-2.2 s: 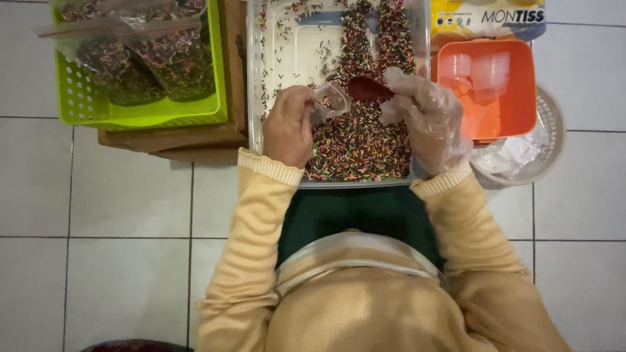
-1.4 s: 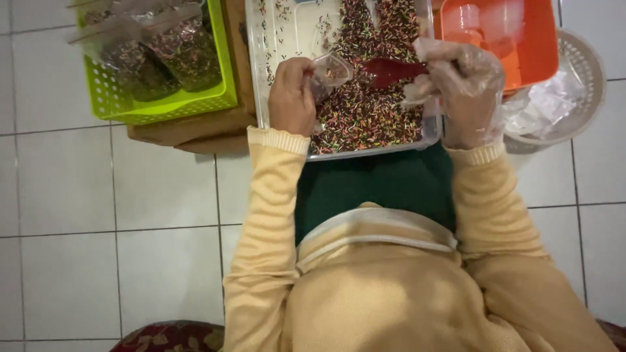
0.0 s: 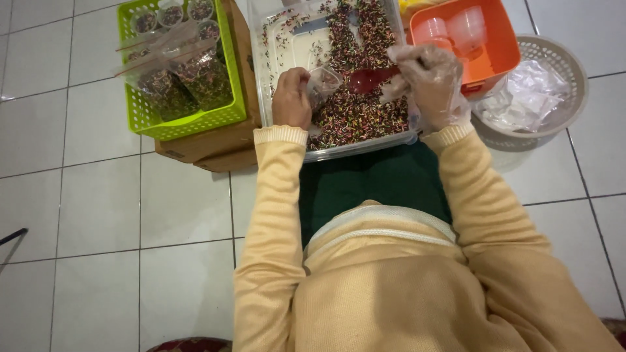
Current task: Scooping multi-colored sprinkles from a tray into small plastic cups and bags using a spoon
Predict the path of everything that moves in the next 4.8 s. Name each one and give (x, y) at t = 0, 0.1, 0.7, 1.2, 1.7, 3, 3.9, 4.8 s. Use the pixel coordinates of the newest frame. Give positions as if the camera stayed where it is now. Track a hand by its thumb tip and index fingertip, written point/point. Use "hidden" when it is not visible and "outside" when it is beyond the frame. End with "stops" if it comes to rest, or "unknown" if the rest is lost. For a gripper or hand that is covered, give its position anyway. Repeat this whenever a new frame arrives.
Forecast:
dark red plastic spoon: (370, 79) (367, 70) (371, 79) (369, 73) (369, 69) (364, 73) (344, 64) (367, 86)
right hand: (400, 56)/(393, 61) (401, 45)/(392, 56) (387, 66)/(382, 67) (397, 45)/(390, 55) (374, 64)/(382, 50) (378, 61)/(375, 61) (368, 55)/(369, 58) (392, 60)/(388, 67)

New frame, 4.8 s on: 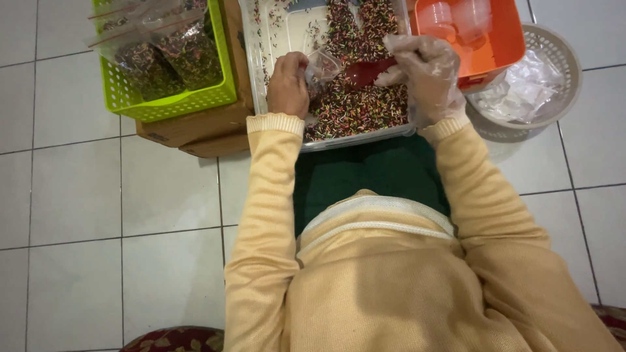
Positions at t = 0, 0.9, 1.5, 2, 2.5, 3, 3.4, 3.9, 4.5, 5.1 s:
dark red plastic spoon: (368, 72) (372, 63) (369, 67) (348, 32) (354, 45) (334, 31) (347, 38) (357, 48) (341, 29) (358, 57)
right hand: (396, 45)/(391, 52) (398, 55)/(384, 54) (394, 40)/(390, 46) (365, 33)/(370, 26) (376, 27)/(369, 20) (366, 28)/(362, 28) (361, 33)/(363, 23) (389, 30)/(387, 25) (371, 24)/(372, 21) (390, 41)/(382, 38)

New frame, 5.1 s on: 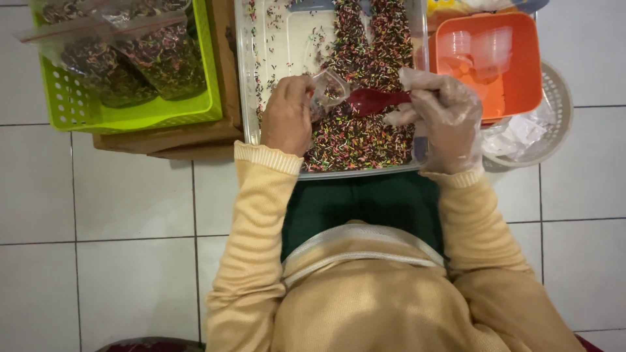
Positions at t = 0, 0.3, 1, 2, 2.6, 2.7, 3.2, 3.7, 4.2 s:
dark red plastic spoon: (375, 101) (379, 85) (370, 92) (378, 83) (377, 101) (382, 98) (361, 77) (372, 96) (379, 103)
right hand: (414, 90)/(406, 86) (425, 74)/(419, 77) (400, 89)/(394, 83) (415, 89)/(409, 85) (418, 92)/(409, 95) (422, 80)/(413, 83) (391, 94)/(383, 97) (398, 96)/(394, 92) (424, 88)/(420, 94)

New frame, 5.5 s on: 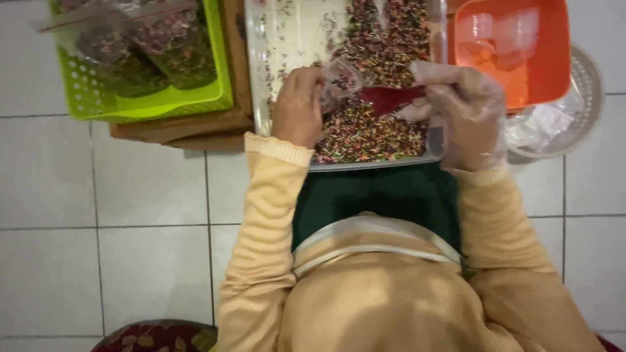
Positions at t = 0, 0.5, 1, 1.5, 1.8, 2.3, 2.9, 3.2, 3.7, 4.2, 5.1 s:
dark red plastic spoon: (389, 98) (353, 70) (385, 86) (385, 96) (396, 78) (393, 77) (394, 100) (393, 74) (390, 74) (385, 92) (405, 76)
left hand: (311, 91)/(321, 76) (318, 90)/(327, 77) (316, 89)/(324, 77) (316, 87)/(320, 81) (316, 86)/(321, 80) (315, 87)/(320, 80) (315, 88)/(320, 81) (316, 89)/(322, 81) (316, 86)/(322, 80) (317, 88)/(321, 80) (304, 75)/(312, 69)
right hand: (425, 84)/(420, 76) (382, 86)/(420, 81) (418, 85)/(414, 75) (426, 84)/(416, 74) (448, 62)/(446, 64) (429, 84)/(421, 76) (436, 82)/(428, 83) (441, 59)/(435, 68) (425, 79)/(419, 73) (412, 84)/(408, 73) (434, 74)/(430, 62)

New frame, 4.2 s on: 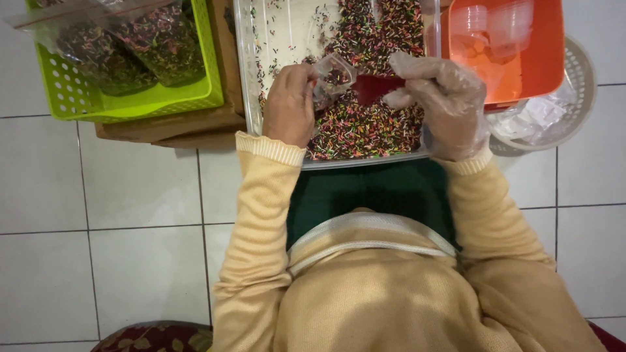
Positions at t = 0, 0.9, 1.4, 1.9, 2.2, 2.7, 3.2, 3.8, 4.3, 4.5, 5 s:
dark red plastic spoon: (377, 87) (396, 70) (388, 93) hidden hidden hidden hidden hidden hidden hidden (426, 103)
clear zip bag of sprinkles: (331, 81) (320, 75) (309, 88) (370, 153) (411, 240) (383, 247) (372, 302) (365, 222) (380, 93) (375, 95) (353, 81)
left hand: (309, 84)/(312, 76) (295, 71)/(302, 65) (255, 58)/(254, 59) (312, 93)/(304, 89) (341, 208)/(345, 153) (396, 261)/(373, 221) (384, 293)/(363, 253) (373, 245)/(358, 221) (364, 126)/(347, 101) (377, 118)/(355, 82) (358, 90)/(337, 67)
right hand: (404, 79)/(400, 67) (426, 68)/(422, 56) (410, 97)/(411, 78) (381, 240)/(378, 160) (384, 308)/(404, 235) (383, 327)/(416, 289) outside/(411, 349) (379, 266)/(395, 237) (389, 153)/(399, 107) (392, 126)/(403, 92) (402, 59)/(399, 39)

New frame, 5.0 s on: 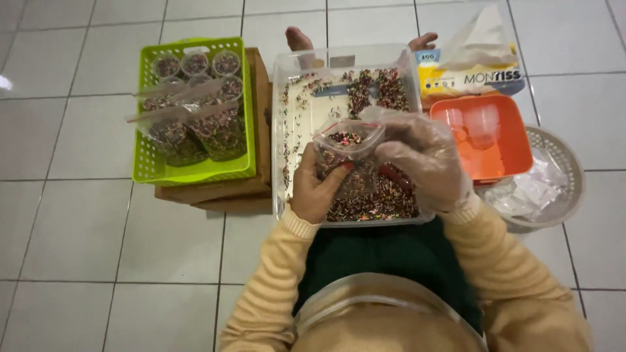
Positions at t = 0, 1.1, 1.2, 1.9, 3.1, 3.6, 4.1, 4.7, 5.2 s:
clear zip bag of sprinkles: (349, 158) (354, 143) (346, 140) (353, 167) (359, 173) (362, 175) (365, 179) stops
left hand: (355, 165)/(340, 149) (367, 169)/(346, 135) (372, 159)/(353, 132) (360, 185)/(353, 161) (369, 189)/(362, 166) (373, 195)/(365, 170) (374, 198)/(368, 173) (371, 197)/(370, 171) (371, 198)/(372, 179)
right hand: (377, 146)/(375, 134) (353, 147)/(352, 148) (347, 147)/(344, 147) (375, 130)/(380, 132) (364, 131)/(376, 143) (364, 136)/(375, 151) (361, 140)/(372, 154) (353, 145)/(352, 148) (352, 143)/(357, 156)

